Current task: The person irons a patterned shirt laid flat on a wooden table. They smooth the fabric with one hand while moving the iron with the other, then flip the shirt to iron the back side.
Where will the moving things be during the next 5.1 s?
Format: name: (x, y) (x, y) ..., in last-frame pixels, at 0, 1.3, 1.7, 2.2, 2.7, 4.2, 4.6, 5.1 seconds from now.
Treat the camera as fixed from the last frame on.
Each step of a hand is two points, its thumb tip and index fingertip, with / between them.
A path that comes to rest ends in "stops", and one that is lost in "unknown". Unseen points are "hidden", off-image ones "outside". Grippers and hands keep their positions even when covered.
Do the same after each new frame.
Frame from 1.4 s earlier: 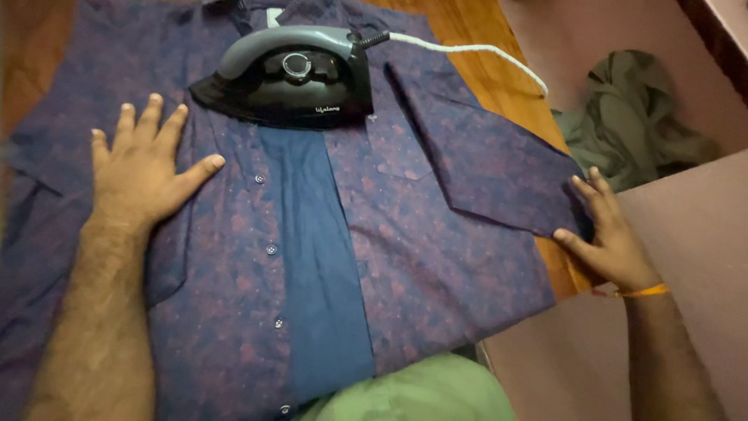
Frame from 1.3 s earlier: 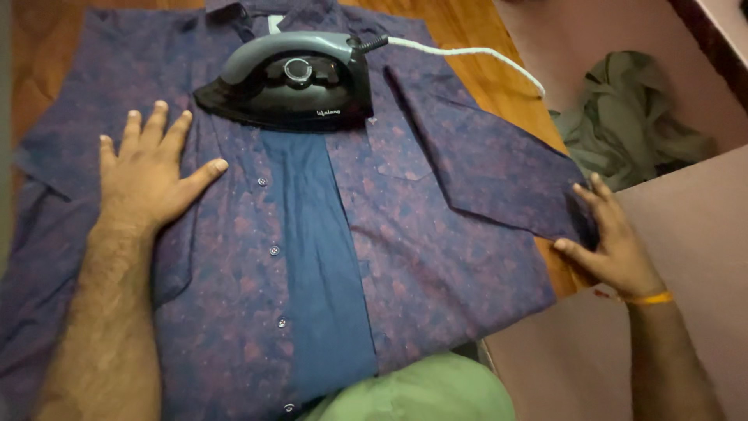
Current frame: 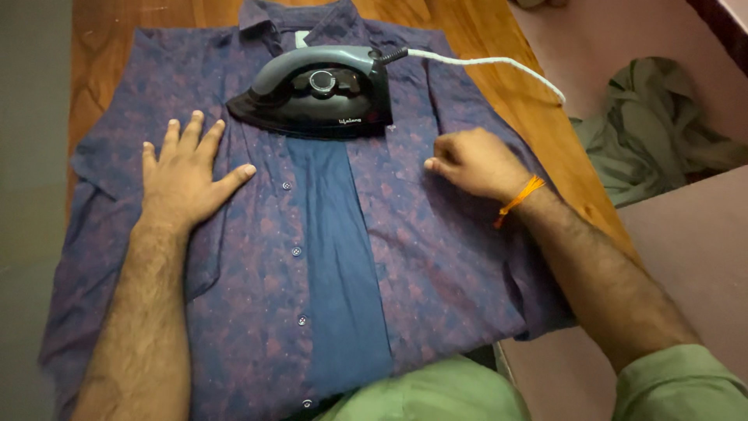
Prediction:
black and grey clothes iron: (318, 94) (318, 94) (317, 97) (331, 107) (374, 114) (390, 196) (392, 206) (399, 185)
left hand: (253, 171)/(215, 121) (253, 169)/(213, 119) (248, 173)/(210, 122) (249, 173)/(210, 122) (259, 181)/(210, 121) (285, 155)/(270, 120) stops
right hand: (430, 167)/(447, 163) (404, 77)/(424, 71) (323, 138)/(312, 54) (328, 101)/(333, 38) (389, 94)/(395, 63) (377, 201)/(405, 159) (383, 210)/(405, 175) (383, 192)/(411, 157)

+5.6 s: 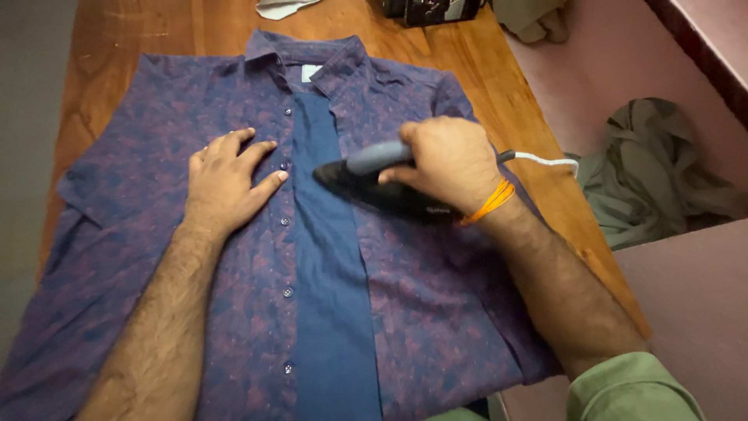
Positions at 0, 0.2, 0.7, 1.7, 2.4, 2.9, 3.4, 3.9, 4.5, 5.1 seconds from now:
black and grey clothes iron: (400, 181) (392, 213) (376, 204) (407, 186) (407, 189) (412, 191) (412, 229) (404, 233) (421, 242) (428, 230)
left hand: (282, 177)/(270, 143) (283, 177)/(270, 144) (292, 176)/(288, 147) (325, 168)/(328, 140) (338, 171)/(341, 152) (342, 167)/(337, 152) (342, 170)/(333, 154) (348, 185)/(328, 145) stops
right hand: (381, 180)/(415, 152) (380, 220)/(408, 188) (361, 207)/(391, 170) (391, 189)/(420, 158) (388, 200)/(418, 166) (395, 199)/(428, 165) (399, 242)/(422, 206) (398, 243)/(422, 206) (415, 261)/(436, 225) (418, 248)/(416, 202)

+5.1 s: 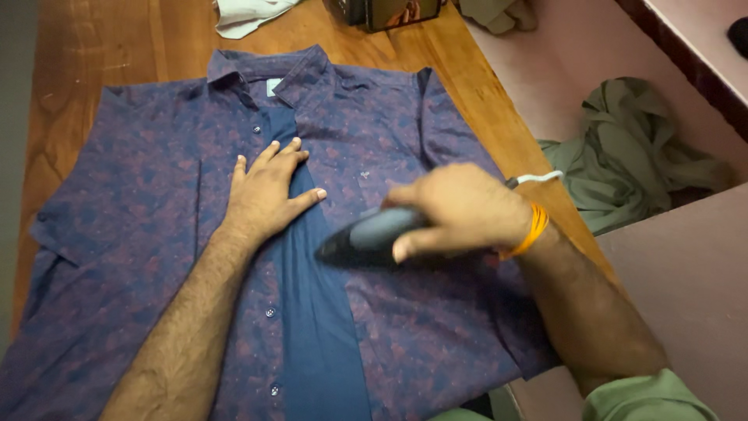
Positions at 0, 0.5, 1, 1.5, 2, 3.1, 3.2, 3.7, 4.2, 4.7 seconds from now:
black and grey clothes iron: (407, 237) (405, 199) (396, 258) (409, 195) (401, 252) (409, 166) (413, 162) (382, 226) (401, 194) (435, 158)
left hand: (323, 196)/(302, 154) (319, 192)/(302, 153) (315, 185)/(305, 153) (305, 179)/(304, 152) (306, 179)/(306, 151) (302, 174)/(302, 147) (305, 176)/(303, 149) (320, 174)/(320, 144) (318, 173)/(317, 158) (339, 199)/(310, 152)
right hand: (398, 256)/(393, 210) (386, 205)/(411, 169) (388, 277)/(394, 238) (389, 187)/(422, 158) (393, 265)/(406, 227) (390, 155)/(421, 133) (392, 146)/(424, 127) (357, 219)/(383, 194) (377, 185)/(413, 163) (414, 135)/(448, 118)

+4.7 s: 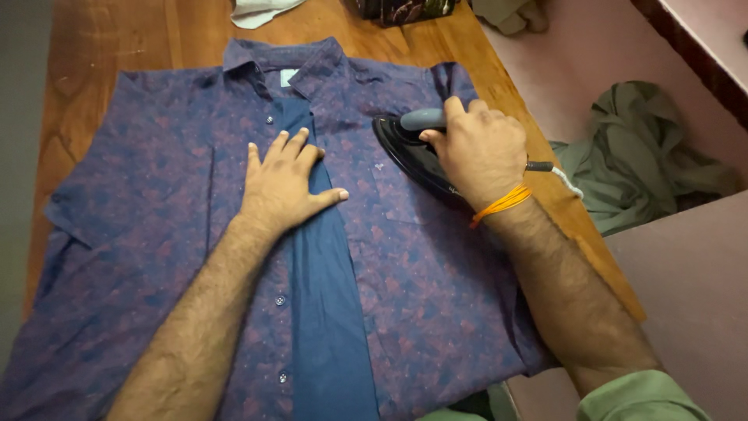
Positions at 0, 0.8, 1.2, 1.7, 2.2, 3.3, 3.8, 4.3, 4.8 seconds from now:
black and grey clothes iron: (442, 158) (422, 168) (413, 180) (410, 184) (410, 184) (421, 188) stops
left hand: (345, 197)/(318, 149) (343, 198)/(304, 131) (344, 204)/(325, 132) (343, 203)/(324, 137) (344, 204)/(324, 137) (341, 205)/(322, 139) (341, 200)/(326, 135) (345, 205)/(328, 140) (346, 206)/(329, 141)
right hand: (421, 135)/(456, 119) (404, 151)/(436, 128) (390, 170)/(416, 146) (386, 180)/(414, 150) (385, 179)/(412, 150) (409, 165)/(419, 103) (454, 75)/(467, 36) (440, 50)/(447, 18) (452, 36)/(469, 8)

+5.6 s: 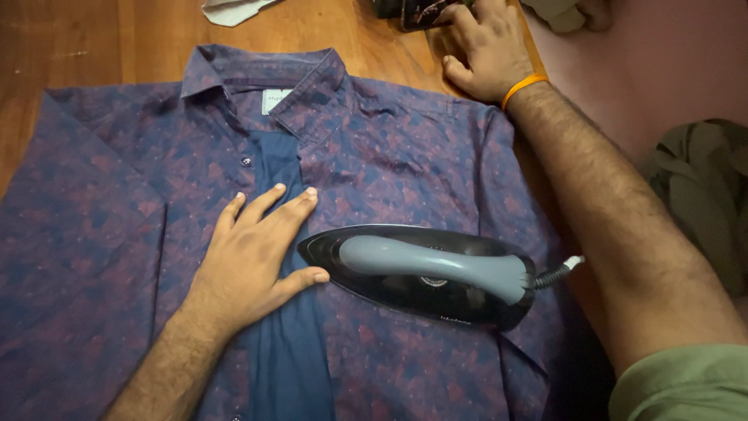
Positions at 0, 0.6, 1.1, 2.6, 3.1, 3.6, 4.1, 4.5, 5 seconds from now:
black and grey clothes iron: (423, 274) (423, 274) (423, 274) (416, 217) (425, 280) (434, 300) (440, 273) (444, 334) (469, 388)
left hand: (329, 278)/(308, 198) (327, 277)/(307, 200) (331, 279)/(307, 191) (336, 264)/(299, 181) (311, 234)/(308, 193) (318, 242)/(306, 192) (319, 238)/(306, 190) (333, 252)/(303, 188) (335, 253)/(305, 189)
right hand: (452, 62)/(450, 22) (447, 64)/(458, 28) (436, 159)/(451, 122) (388, 222)/(421, 183) (391, 291)/(434, 246) (402, 318)/(451, 270) (407, 276)/(454, 236) (416, 351)/(466, 310) (438, 416)/(490, 373)

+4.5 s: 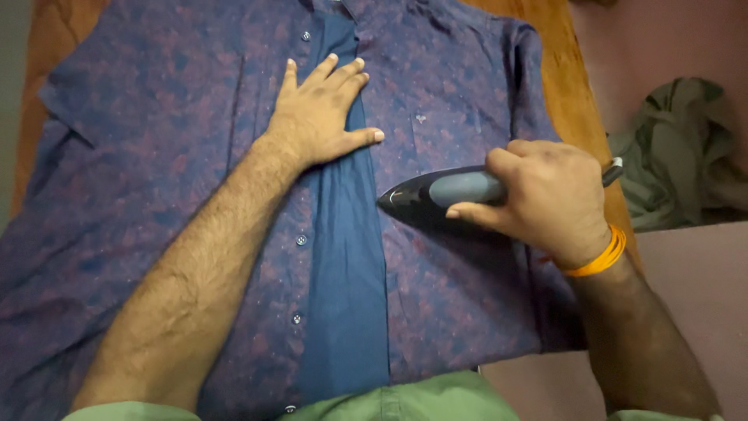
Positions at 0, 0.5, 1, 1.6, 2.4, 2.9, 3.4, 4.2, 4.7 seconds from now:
black and grey clothes iron: (479, 202) (492, 249) (508, 273) (475, 184) (482, 174) (479, 171) (477, 188) (507, 289) (501, 278)
left hand: (379, 137)/(361, 72) (381, 138)/(361, 75) (381, 144)/(365, 79) (374, 120)/(367, 77) (370, 125)/(368, 72) (372, 124)/(364, 69) (391, 133)/(375, 71) (390, 134)/(372, 73) (391, 128)/(375, 72)
right hand: (451, 214)/(505, 182) (463, 266)/(517, 232) (475, 294)/(538, 265) (449, 186)/(493, 149) (519, 97)/(512, 81) (455, 176)/(497, 142) (457, 198)/(506, 164) (484, 326)/(544, 293) (486, 311)/(540, 270)

